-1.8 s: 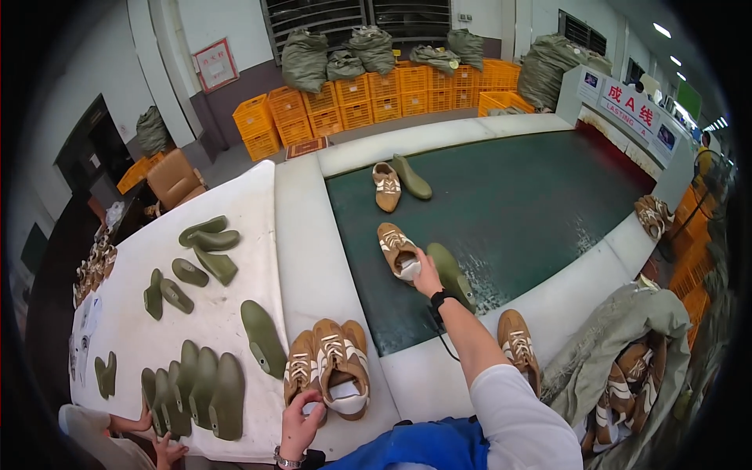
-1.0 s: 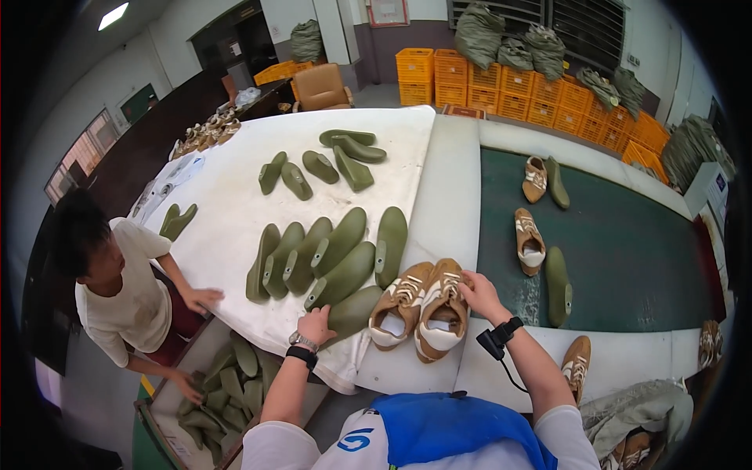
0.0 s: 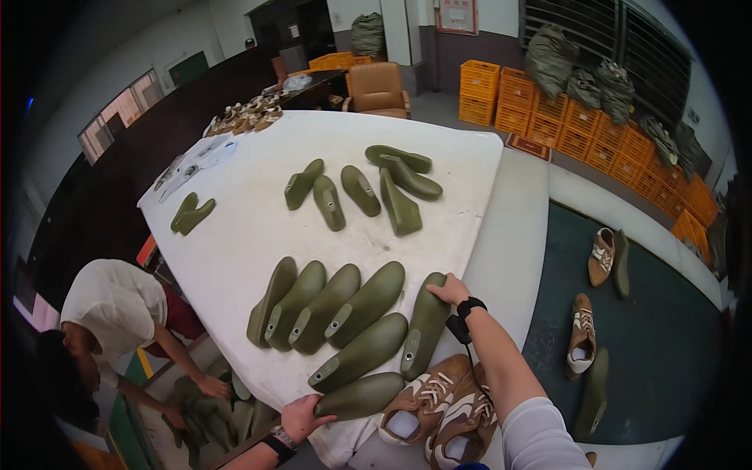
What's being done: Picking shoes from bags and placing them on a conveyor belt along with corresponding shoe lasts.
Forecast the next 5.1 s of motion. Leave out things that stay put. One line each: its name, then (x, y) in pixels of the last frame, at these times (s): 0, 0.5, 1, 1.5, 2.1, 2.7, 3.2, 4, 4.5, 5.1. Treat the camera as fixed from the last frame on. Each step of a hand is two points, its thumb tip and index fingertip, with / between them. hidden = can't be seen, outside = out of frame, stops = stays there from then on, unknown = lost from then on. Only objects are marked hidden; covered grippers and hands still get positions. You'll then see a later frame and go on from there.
green shoe last: (399, 204) (406, 207) (477, 255) (544, 272) (527, 267) (576, 257) (588, 264) stops
green shoe last: (360, 397) (373, 395) (361, 397) (365, 389) hidden hidden hidden (380, 413) (400, 446) (400, 446)
brown sneaker with white stripes: (466, 425) (466, 425) (466, 425) (466, 425) (466, 425) (466, 425) (466, 425) (473, 422) (540, 420) (480, 426)
left hand: (336, 416)/(321, 400) (336, 428)/(323, 404) (331, 420)/(319, 397) (323, 416)/(313, 397) (315, 409)/(301, 388) (314, 412)/(303, 389) (315, 411)/(304, 389) (365, 427)/(361, 405) (514, 442)/(546, 425) (469, 426)/(489, 419)
right hand: (430, 288)/(447, 281) (403, 239)/(427, 221) (526, 254)/(519, 232) (475, 266)/(492, 246) (520, 295)/(533, 273) (541, 280)/(560, 269) (548, 315)/(546, 311) (447, 460)/(464, 446) outside outside

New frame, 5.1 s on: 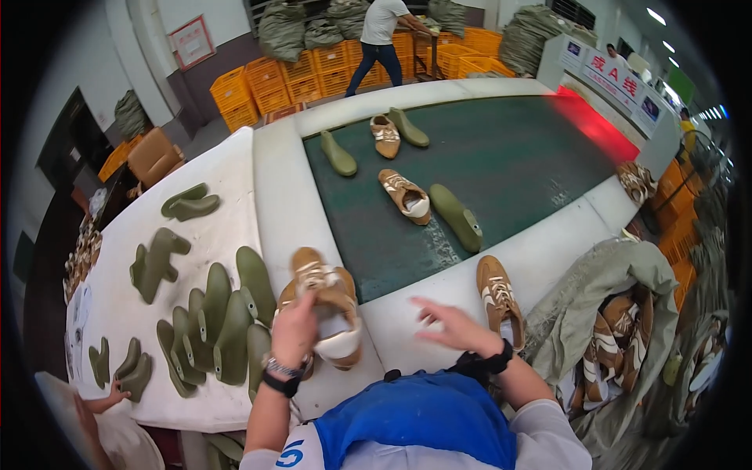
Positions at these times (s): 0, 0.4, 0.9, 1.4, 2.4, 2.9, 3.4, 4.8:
green shoe last: (259, 356) (259, 356) (259, 356) (263, 372) (383, 236) (383, 234) (393, 227) (393, 227)
brown sneaker with white stripes: (325, 308) (298, 328) (292, 327) stops
brown sneaker with white stripes: (344, 286) (344, 286) (344, 286) (344, 286) (344, 286) (344, 286) (344, 286) (369, 334)
brown sneaker with white stripes: (499, 302) (496, 297) (428, 288) (388, 318) (391, 312) (391, 312) (395, 311) (366, 232)
left hand: (309, 312)/(315, 295) (293, 341)/(292, 316) (300, 348)/(291, 330) (272, 392)/(249, 375) (330, 341)/(330, 319) (330, 355)/(325, 335) (333, 362)/(329, 346) (364, 383)/(364, 356)
right hand: (425, 336)/(418, 309) (496, 345)/(508, 310) (451, 335)/(454, 319) (393, 337)/(394, 327) (399, 235)/(383, 248) (390, 259)/(399, 237) (434, 359)/(435, 345) (387, 302)/(387, 288)

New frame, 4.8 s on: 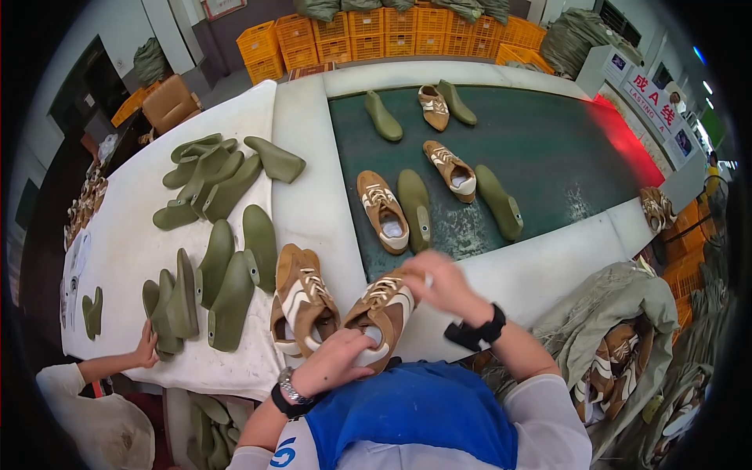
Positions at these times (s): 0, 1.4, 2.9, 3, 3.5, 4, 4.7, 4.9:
brown sneaker with white stripes: (288, 264) (292, 269) hidden hidden (306, 308) stops
brown sneaker with white stripes: (378, 317) (376, 120) stops
brown sneaker with white stripes: hidden hidden (598, 366) (593, 395) (573, 316) (429, 305) (439, 305) (432, 302)
brown sneaker with white stripes: hidden hidden (630, 353) (630, 360) (634, 275) (495, 287) (503, 293) (502, 294)
left hand: (368, 372)/(373, 344) (312, 310)/(305, 289) (504, 363)/(520, 354) (517, 366)/(532, 356) (540, 343)/(551, 308) (422, 331)/(411, 299) (413, 326)/(415, 302) (413, 325)/(406, 299)
right hand: (407, 291)/(409, 275) (432, 191)/(428, 186) (588, 390)/(611, 373) (597, 395)/(623, 380) (604, 329)/(607, 303) (494, 314)/(508, 284) (455, 321)/(462, 298) (491, 323)/(496, 313)

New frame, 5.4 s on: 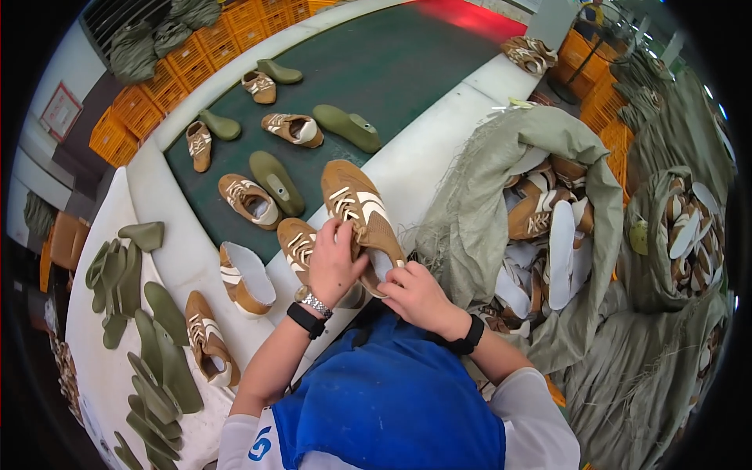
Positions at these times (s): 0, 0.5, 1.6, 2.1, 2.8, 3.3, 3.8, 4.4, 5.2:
brown sneaker with white stripes: (302, 249) (302, 249) (302, 249) (302, 249) (302, 249) (302, 249) (302, 249) (318, 276) (335, 273)
brown sneaker with white stripes: (362, 223) (407, 250) stops
brown sneaker with white stripes: hidden hidden (343, 247) (355, 256) (364, 263) stops
brown sneaker with white stripes: hidden (532, 212) (535, 214) (574, 197) (345, 203) (400, 230) (378, 218) (375, 208) (375, 208)
brown sneaker with white stripes: hidden hidden hidden hidden (466, 205) (518, 216) (545, 191) (411, 189) (423, 188)
left hand: (358, 251)/(350, 224) (347, 263)/(338, 241) (344, 270)/(339, 278) (360, 272)/(347, 251) (342, 206)/(353, 203) (365, 212)/(391, 216) (371, 233)/(353, 219) (331, 279)/(307, 247) (338, 285)/(331, 254)
right hand: (389, 301)/(384, 290) (510, 248)/(529, 222) (539, 215)/(563, 207) (586, 206)/(580, 208) (438, 232)/(443, 208) (534, 213)/(556, 195) (568, 215)/(603, 202) (438, 199)/(467, 187) (537, 244)/(533, 231)

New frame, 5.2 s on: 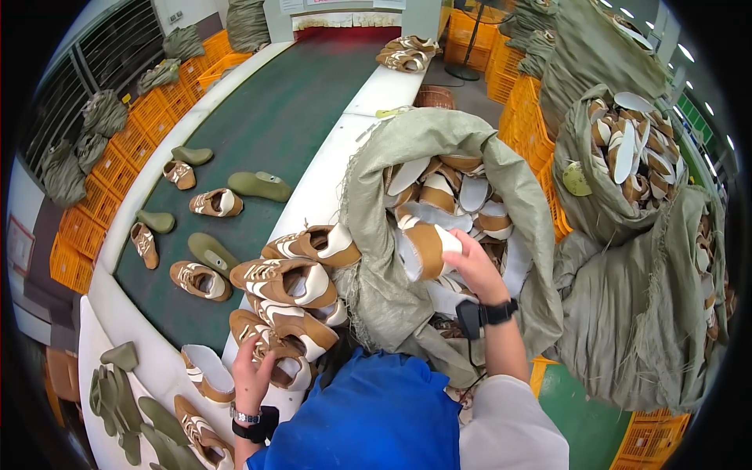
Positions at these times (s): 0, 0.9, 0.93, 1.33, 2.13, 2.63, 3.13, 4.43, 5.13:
green shoe last: (120, 356) (120, 356) (120, 356) (120, 356) (120, 356) (120, 356) (120, 356) (147, 360) (132, 272)
brown sneaker with white stripes: (208, 374) (208, 374) (208, 374) (208, 374) (208, 374) (210, 385) (237, 413) (235, 400) (235, 400)
brown sneaker with white stripes: (202, 432) (202, 432) (202, 432) (202, 432) (202, 432) (202, 432) (197, 432) (197, 424) (187, 419)
brown sneaker with white stripes: (268, 349) (240, 374) (239, 375) (226, 387) (226, 387) (226, 387) (226, 387) hidden hidden
brown sneaker with white stripes: (423, 248) (249, 350) (245, 354) (218, 399) (274, 308) (258, 346) (257, 362) stops
left hand: (274, 358)/(259, 333) (215, 372)/(230, 350) (208, 377)/(230, 356) (185, 420)/(213, 400) (226, 426)/(198, 414) (238, 419)/(213, 410) (236, 453)/(216, 453) (232, 446)/(209, 440) (225, 445)/(205, 440)
right hand: (440, 256)/(435, 243) (266, 376)/(247, 337) (258, 383)/(240, 346) (225, 437)/(201, 415) (277, 317)/(268, 302) (228, 359)/(212, 346) (219, 406)/(204, 397) (171, 351)/(154, 334) (160, 288)/(157, 283)

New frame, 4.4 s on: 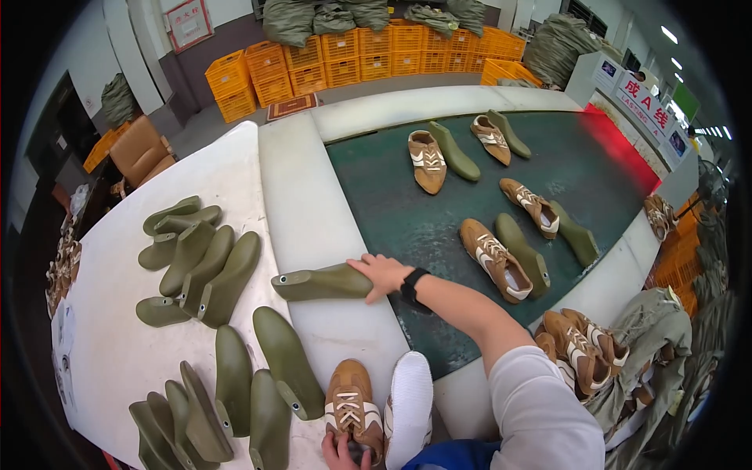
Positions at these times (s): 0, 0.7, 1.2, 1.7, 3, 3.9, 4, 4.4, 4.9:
green shoe last: (288, 361) (288, 361) (288, 361) (304, 324) (472, 322) stops
green shoe last: (323, 282) (366, 171) (378, 169) stops
brown sneaker with white stripes: (409, 409) (409, 409) (409, 409) (409, 409) (378, 403) (357, 176) stops
brown sneaker with white stripes: (353, 411) (350, 402) (342, 419) (361, 450) (361, 450) (352, 406) (349, 406) (391, 361) (310, 275)
brown sneaker with white stripes: (526, 408) (526, 408) (526, 408) (526, 408) (526, 408) (526, 408) (526, 408) (526, 408) (524, 386)
left hand: (368, 449)/(344, 431) (368, 449)/(345, 432) (350, 441)/(324, 426) (321, 468)/(305, 461) (295, 435)/(331, 416) (341, 442)/(333, 431) (340, 442)/(331, 431) (361, 413)/(358, 391) (295, 296)/(282, 293)
right hand: (366, 300)/(353, 262) (389, 218)/(384, 208) (324, 327)/(322, 309) (323, 312)/(316, 306) (463, 367)/(453, 363) (387, 212)/(385, 217) (379, 244)/(374, 244) (437, 354)/(431, 323) (523, 443)/(522, 425)

